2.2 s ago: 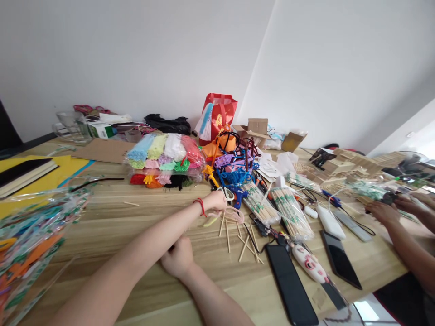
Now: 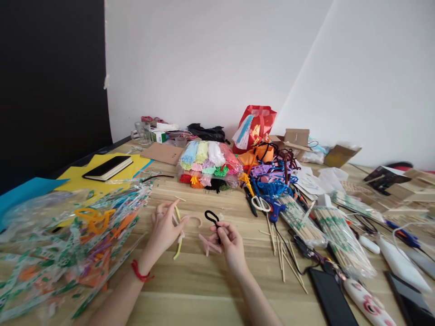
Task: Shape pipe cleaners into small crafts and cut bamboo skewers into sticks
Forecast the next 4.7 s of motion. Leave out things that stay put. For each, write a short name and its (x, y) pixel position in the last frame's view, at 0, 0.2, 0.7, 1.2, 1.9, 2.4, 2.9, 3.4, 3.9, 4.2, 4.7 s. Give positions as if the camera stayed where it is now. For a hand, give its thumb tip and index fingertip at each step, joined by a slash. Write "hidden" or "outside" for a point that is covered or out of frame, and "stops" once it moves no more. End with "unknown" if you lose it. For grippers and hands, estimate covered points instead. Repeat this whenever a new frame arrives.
bent pink pipe cleaner shape: (209, 244) (198, 265) (181, 285) (178, 287) (174, 286) (203, 259) (208, 251) (213, 245) (218, 244) (210, 239) (212, 241)
folded black pipe cleaner: (215, 224) (216, 224) (215, 230) (207, 244) (199, 262) stops
left hand: (185, 218)/(178, 202) (189, 219)/(191, 212) (196, 264)/(194, 265) (184, 267)/(181, 275) (190, 267)/(191, 270) (202, 233)/(201, 236) (204, 229)/(204, 233) (214, 238)/(217, 238) (219, 243)/(216, 254) (211, 235)/(208, 243) (213, 237)/(208, 246)
right hand: (220, 229)/(218, 226) (220, 229)/(219, 227) (217, 229)/(217, 231) (208, 242)/(209, 248) (202, 242)/(204, 240) (203, 250)/(195, 258) (199, 250)/(196, 254) (211, 243)/(209, 249) (212, 242)/(214, 252) (211, 238)/(206, 240) (216, 231)/(212, 232)

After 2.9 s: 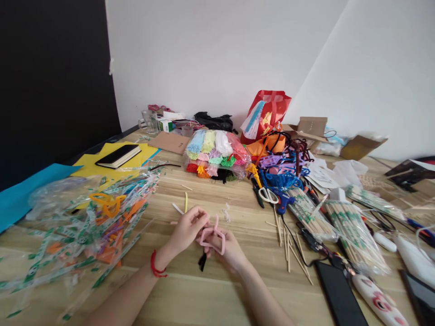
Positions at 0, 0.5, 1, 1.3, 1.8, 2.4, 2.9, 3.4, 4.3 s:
bent pink pipe cleaner shape: (213, 239) (218, 233) (223, 233) (215, 228) (218, 229) (210, 225) (235, 216) hidden hidden
left hand: (209, 218)/(209, 221) (220, 227)/(222, 227) (225, 232)/(221, 241) (216, 223)/(213, 231) (218, 226)/(213, 233) (211, 218)/(213, 226) (208, 213)/(207, 221) (206, 219)/(204, 227) (200, 214)/(200, 222)
right hand: (204, 237)/(201, 241) (216, 231)/(214, 236) (217, 230)/(219, 240) (216, 226)/(211, 228) (222, 220)/(217, 221) (222, 227)/(218, 214) (241, 216)/(238, 217) (269, 210)/(265, 210) (249, 198)/(246, 197)

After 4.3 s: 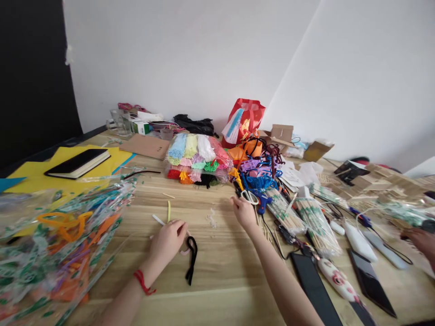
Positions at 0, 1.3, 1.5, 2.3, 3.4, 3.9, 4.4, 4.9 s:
bent pink pipe cleaner shape: hidden hidden (205, 206) (215, 213) (222, 206) hidden hidden hidden
right hand: (233, 203)/(230, 202) (221, 198)/(217, 198) (209, 202)/(206, 204) (220, 210)/(217, 210) (225, 208)/(221, 207) (255, 205)/(252, 206) (248, 210)/(243, 208) (260, 203)/(256, 208)

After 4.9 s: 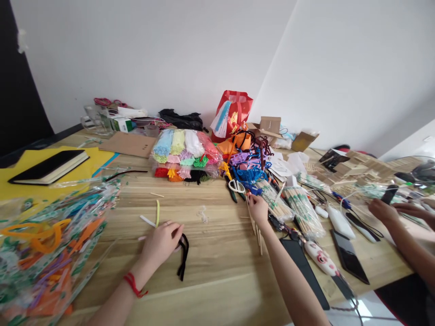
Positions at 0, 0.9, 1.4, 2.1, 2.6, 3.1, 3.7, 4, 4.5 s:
bent pink pipe cleaner shape: hidden hidden (230, 205) (225, 206) (215, 221) (196, 239) (191, 229) stops
short bamboo stick: hidden hidden hidden hidden (247, 224) (236, 221) (223, 224) (200, 229) (202, 228)
left hand: (182, 227)/(179, 236) (180, 228)/(178, 237) (180, 227)/(178, 234) (179, 227)/(176, 236) (193, 232)/(194, 224) (193, 234)/(195, 232) (190, 227)/(190, 229) (185, 220)/(187, 225) (189, 223)/(190, 230)
right hand: (250, 195)/(247, 200) (246, 194)/(244, 198) (232, 205)/(229, 202) (226, 208)/(221, 206) (222, 219)/(215, 222) (240, 218)/(233, 217) (227, 224)/(226, 223) (209, 234)/(206, 237) (210, 230)/(208, 232)

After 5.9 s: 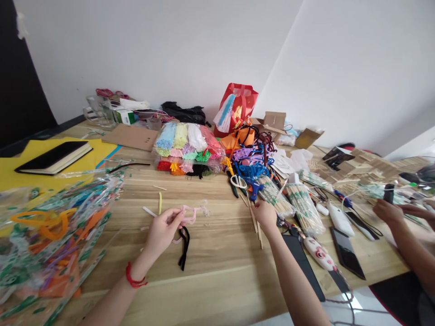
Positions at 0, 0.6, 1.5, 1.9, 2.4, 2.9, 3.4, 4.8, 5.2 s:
long bamboo skewer: (258, 231) (259, 227) (259, 224) (266, 231) (266, 231) (263, 223) (260, 214) (251, 210) (244, 200)
right hand: (253, 207)/(253, 209) (256, 215)/(259, 216) (255, 219)/(256, 219) (254, 204)/(252, 206) (263, 214)/(263, 219) (266, 232)/(267, 235) (270, 224)/(268, 226) (251, 226)/(251, 228) (245, 202)/(245, 204)

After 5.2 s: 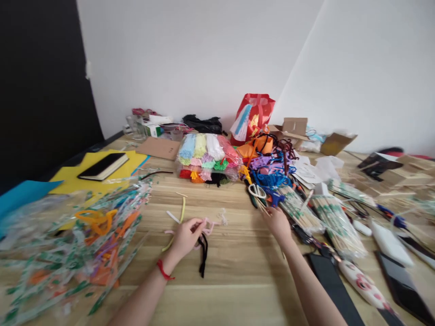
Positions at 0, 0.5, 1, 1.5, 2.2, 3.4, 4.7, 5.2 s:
long bamboo skewer: (264, 209) (270, 215) (277, 221) (281, 230) (281, 228) (271, 215) (275, 222) (275, 222)

